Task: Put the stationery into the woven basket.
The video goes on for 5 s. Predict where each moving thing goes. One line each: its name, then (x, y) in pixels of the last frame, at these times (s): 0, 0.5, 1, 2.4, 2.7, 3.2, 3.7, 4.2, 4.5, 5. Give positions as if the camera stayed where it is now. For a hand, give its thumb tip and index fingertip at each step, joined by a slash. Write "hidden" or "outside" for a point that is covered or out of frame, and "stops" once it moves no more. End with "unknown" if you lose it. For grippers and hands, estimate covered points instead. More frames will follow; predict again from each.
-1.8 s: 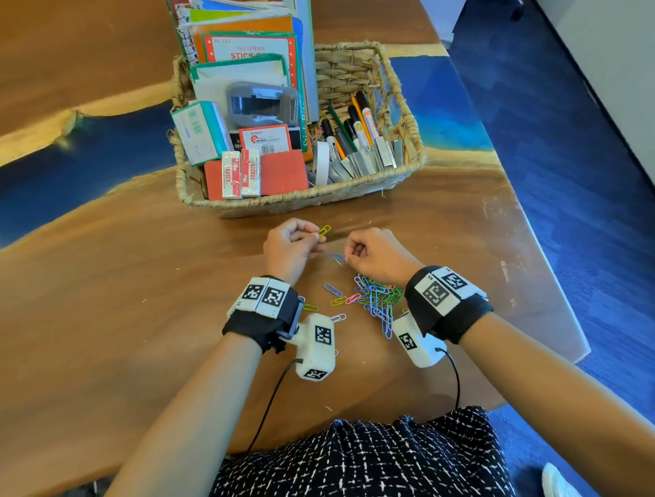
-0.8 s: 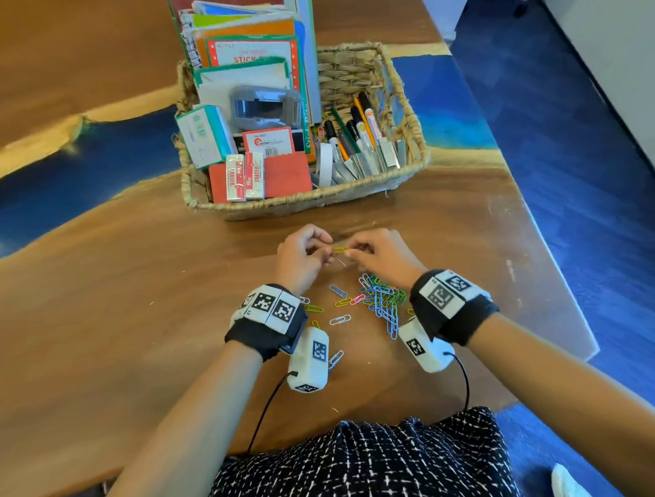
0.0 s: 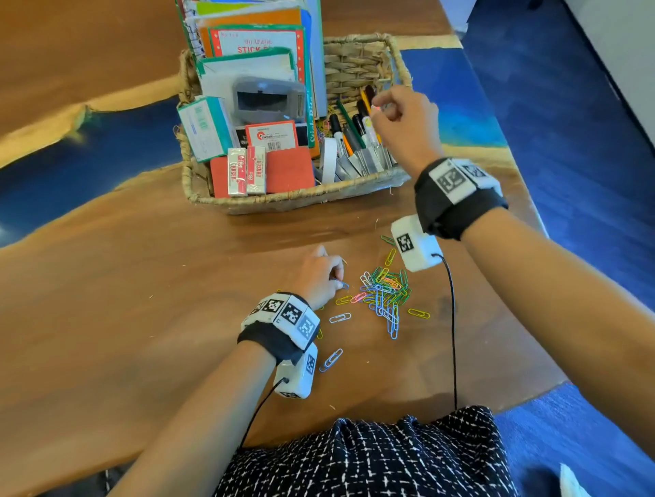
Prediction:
blue paper clip: (344, 286) (345, 277) (343, 272) (334, 213) hidden hidden hidden hidden hidden hidden
white paper clip: (303, 298) (303, 298) (303, 298) (303, 298) (303, 298) (297, 297) (313, 257) hidden hidden hidden
yellow paper clip: hidden hidden hidden hidden (274, 305) (277, 291) (293, 274) (310, 255) (313, 250) (328, 94)
left hand: (340, 285)/(343, 280) (339, 275)/(343, 273) (336, 272)/(339, 274) (320, 255)/(320, 251) (302, 278)/(291, 266) (275, 286)/(267, 288) (278, 268)/(281, 275) (297, 259)/(297, 251) (313, 250)/(306, 245) (315, 285)/(310, 273)
right hand: (376, 108)/(372, 105) (385, 245)/(391, 235) (373, 258)/(368, 263) (349, 202)/(345, 214) (347, 93)/(348, 111) (304, 296)/(304, 285) (328, 257)/(317, 256) (313, 158)/(310, 157) (322, 246)/(317, 245) (340, 74)/(330, 79)

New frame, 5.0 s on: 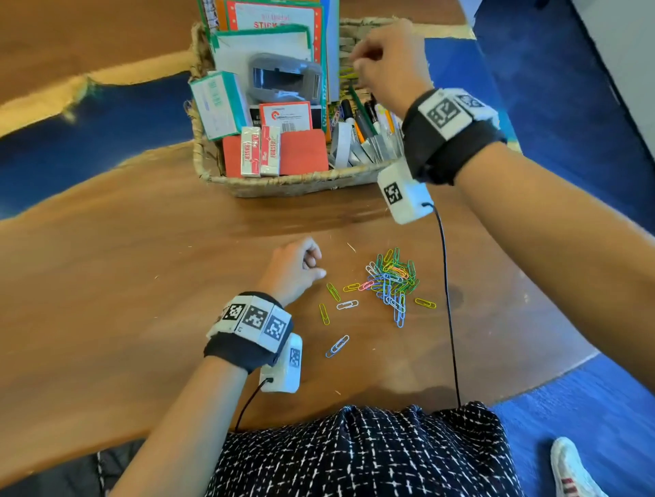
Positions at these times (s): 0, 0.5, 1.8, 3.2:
left hand: (324, 271)/(320, 259) (336, 285)/(336, 281) (333, 221)/(338, 226) (321, 308)/(324, 302)
right hand: (362, 55)/(350, 60) (356, 256)/(353, 258) (372, 88)/(366, 91) (345, 290)/(348, 288)

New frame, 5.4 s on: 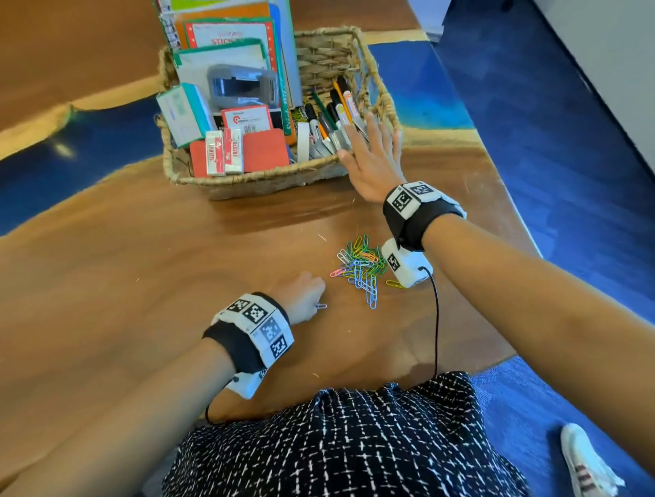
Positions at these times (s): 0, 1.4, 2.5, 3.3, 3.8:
white paper clip: (320, 305) (310, 80) hidden hidden hidden
left hand: (310, 305)/(309, 300) (303, 280)/(308, 252) (300, 93)/(308, 95) (344, 244)/(351, 239) (327, 235)/(328, 230)
right hand: (343, 148)/(347, 123) (320, 67)/(320, 82) (364, 169)/(353, 145) (365, 240)/(373, 237) (364, 234)/(363, 236)

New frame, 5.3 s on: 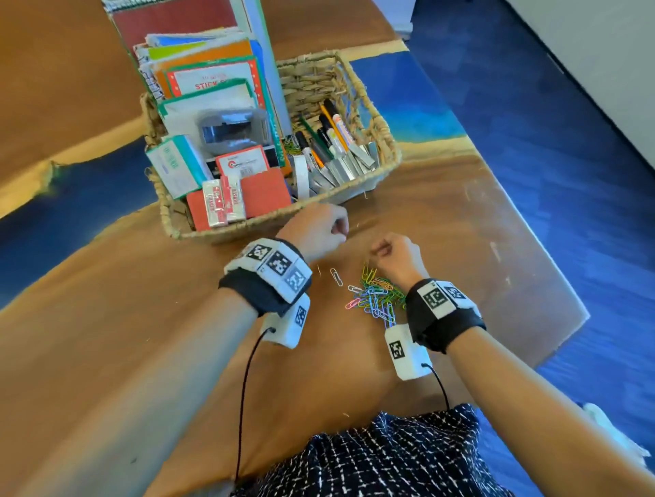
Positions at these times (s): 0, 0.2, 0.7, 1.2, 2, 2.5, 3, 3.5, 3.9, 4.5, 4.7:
left hand: (342, 236)/(344, 236) (337, 280)/(342, 266) (337, 268)/(340, 269) (301, 127)/(299, 126) (310, 217)/(294, 170) (303, 220)/(293, 171) (302, 220)/(293, 171) (300, 219)/(293, 172) stops
right hand: (371, 257)/(371, 252) (358, 277)/(363, 255) (356, 276)/(367, 265) (360, 267)/(372, 266) (303, 98)/(296, 105) (394, 202)/(389, 206) (376, 270)/(376, 267) (361, 287)/(381, 286) (369, 276)/(374, 285) (340, 145)/(347, 153) (320, 111)/(322, 118)

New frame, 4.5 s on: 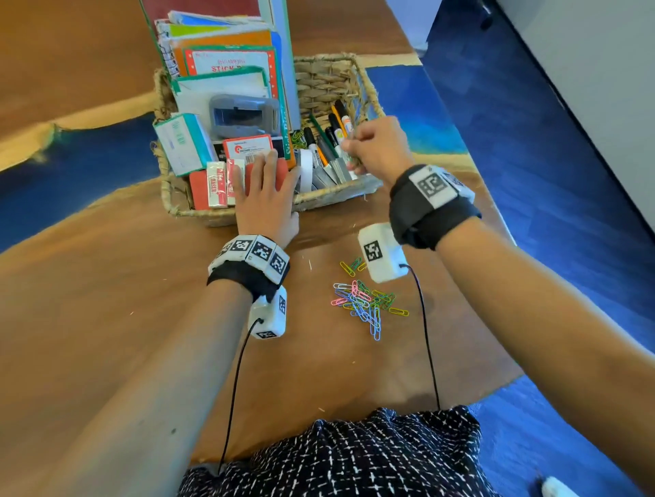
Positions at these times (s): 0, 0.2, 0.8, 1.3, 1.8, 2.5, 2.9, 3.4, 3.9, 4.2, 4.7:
yellow paper clip: (347, 268) (347, 268) (347, 268) (343, 268) (311, 110) hidden hidden hidden hidden hidden hidden
right hand: (347, 143)/(353, 152) (331, 109)/(333, 115) (358, 250)/(352, 256) (354, 266)/(347, 276) (326, 110)/(322, 116) (363, 260)/(348, 264) (363, 270)/(358, 269) (327, 164)/(324, 165) (342, 143)/(329, 134) (370, 219)/(367, 206) (382, 268)/(379, 272)

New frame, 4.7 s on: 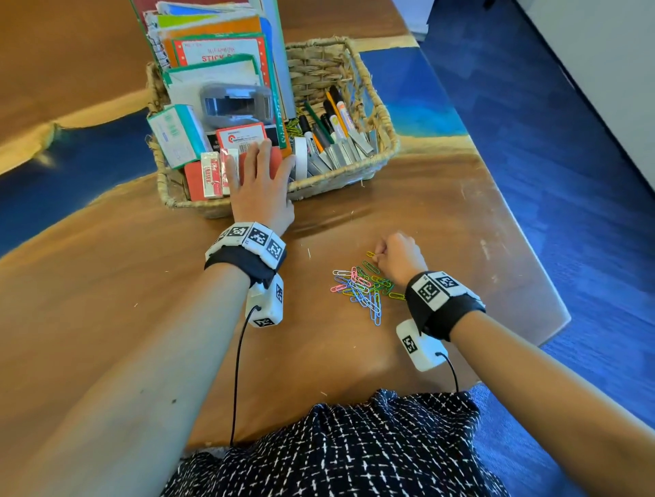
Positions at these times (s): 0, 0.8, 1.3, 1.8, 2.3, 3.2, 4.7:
yellow paper clip: (372, 256) (299, 96) hidden hidden hidden hidden hidden
left hand: (289, 195)/(290, 151) (290, 196)/(291, 150) (289, 197)/(290, 151) (291, 197)/(290, 152) (291, 196)/(290, 151) (285, 197)/(289, 158) (284, 204)/(287, 166)
right hand: (381, 253)/(379, 258) (317, 95)/(304, 98) (353, 196)/(347, 195) (377, 265)/(374, 264) (362, 263)/(351, 267) (332, 174)/(331, 182) (302, 96)/(307, 101)

